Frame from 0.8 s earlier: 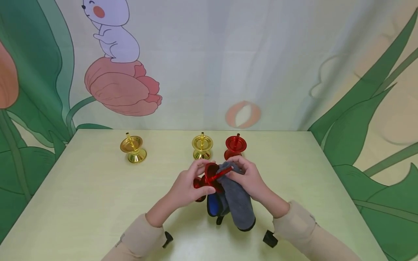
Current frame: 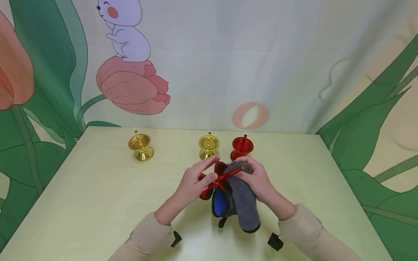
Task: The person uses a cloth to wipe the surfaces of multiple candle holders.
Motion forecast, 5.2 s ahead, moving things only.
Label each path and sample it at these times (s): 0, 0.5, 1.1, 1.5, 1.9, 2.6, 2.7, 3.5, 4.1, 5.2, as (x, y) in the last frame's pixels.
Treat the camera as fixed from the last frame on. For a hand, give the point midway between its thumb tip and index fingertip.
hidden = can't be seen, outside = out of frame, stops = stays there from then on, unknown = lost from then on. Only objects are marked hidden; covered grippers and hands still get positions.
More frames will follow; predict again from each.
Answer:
red candle holder: (214, 182) (214, 172) (211, 179) (212, 173) (211, 175) (212, 181) (212, 182) (215, 185) (208, 182) (213, 187)
left hand: (218, 163) (222, 167) (217, 166) (219, 167) (219, 170) (219, 173) (219, 173) (220, 180) (213, 175) (217, 177)

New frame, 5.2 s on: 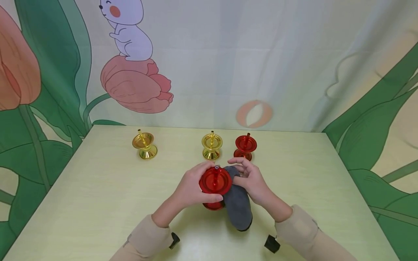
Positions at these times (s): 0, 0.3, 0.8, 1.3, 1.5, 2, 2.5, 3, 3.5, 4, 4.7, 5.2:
red candle holder: (215, 186) (216, 184) (218, 185) (220, 179) (221, 178) (223, 181) (220, 174) (223, 184) (221, 172) (216, 176) (209, 179) (183, 150)
gray and blue cloth: (237, 197) (239, 195) (242, 196) (242, 191) (243, 192) (246, 194) (240, 192) (245, 195) (240, 189) (237, 193) (238, 196) (243, 193)
left hand: (219, 176) (217, 172) (219, 172) (216, 167) (216, 167) (217, 167) (218, 165) (218, 169) (214, 162) (216, 163) (209, 164) (185, 141)
right hand: (228, 167) (230, 168) (233, 167) (236, 164) (237, 165) (240, 167) (237, 164) (238, 167) (237, 162) (233, 166) (235, 169) (242, 169)

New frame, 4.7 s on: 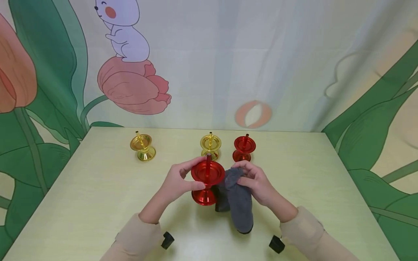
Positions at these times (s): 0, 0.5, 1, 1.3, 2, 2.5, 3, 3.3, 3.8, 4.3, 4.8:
red candle holder: (207, 181) (182, 151) (183, 144) stops
gold candle holder: (142, 147) (142, 147) (142, 147) (142, 147) (142, 147) (133, 145) (134, 145) (134, 145) (135, 149) (150, 154) (171, 158)
gray and blue cloth: (236, 198) (242, 195) (244, 197) (246, 197) (246, 199) (246, 199) (247, 199) (248, 199) (247, 199) (243, 199) (240, 195)
left hand: (207, 166) (183, 142) (183, 136) (184, 136) (177, 138) (148, 137) (138, 139) (138, 140) (140, 144) (155, 149) (176, 156)
right hand: (233, 171) (241, 171) (242, 172) (244, 173) stops

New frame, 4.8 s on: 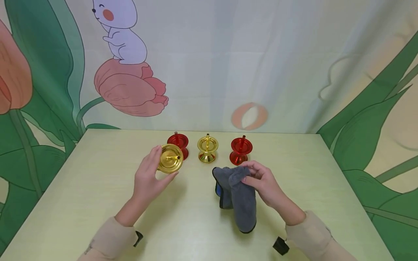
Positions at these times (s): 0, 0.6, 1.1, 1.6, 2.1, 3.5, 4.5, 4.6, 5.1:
gold candle holder: (168, 159) (188, 169) (195, 173) (200, 179) (201, 181) (198, 190) (202, 189) (203, 188) (205, 183)
gray and blue cloth: (237, 196) (230, 193) (225, 193) (223, 198) (224, 200) (230, 203) (231, 209) (231, 208) (232, 205)
left hand: (173, 158) (196, 170) (204, 172) (208, 176) (209, 177) (209, 184) (211, 186) stops
right hand: (237, 170) (227, 163) (221, 167) (221, 173) (225, 173) (213, 185) (214, 185) (215, 183) (218, 181)

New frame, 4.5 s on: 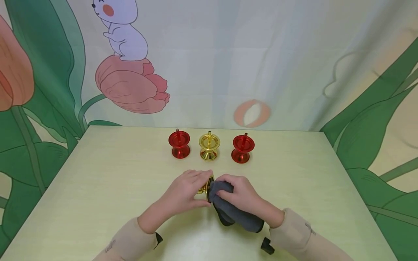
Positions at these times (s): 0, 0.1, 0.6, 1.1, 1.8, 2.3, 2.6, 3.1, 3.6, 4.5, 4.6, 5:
gold candle holder: (203, 187) (204, 186) (206, 180) (203, 175) (207, 181) (208, 184) (208, 184) (207, 186) (203, 185) (206, 185) (206, 185) (207, 191)
gray and blue cloth: (233, 207) (232, 206) (233, 203) (230, 200) (233, 201) (236, 202) (236, 203) (234, 203) (236, 198) (233, 201) stops
right hand: (215, 183) (216, 181) (219, 178) (218, 173) (220, 176) (220, 179) (220, 178) (219, 180) (224, 174) stops

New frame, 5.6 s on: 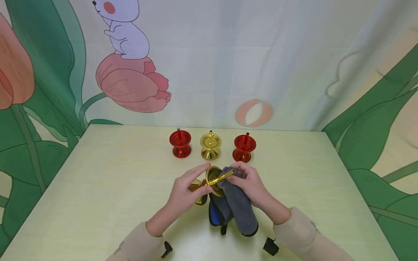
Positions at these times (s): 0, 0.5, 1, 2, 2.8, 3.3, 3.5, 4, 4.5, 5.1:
gold candle holder: (208, 186) (210, 182) (210, 188) (210, 194) (209, 190) (211, 183) (210, 184) (209, 191) (210, 191) (204, 170)
gray and blue cloth: (234, 202) (235, 201) (238, 202) (238, 205) (237, 205) (237, 200) (236, 201) (238, 201) (236, 194) (227, 190)
left hand: (212, 174) (218, 176) (213, 172) (218, 179) (218, 180) (212, 172) (217, 176) (218, 179) (214, 176) (200, 156)

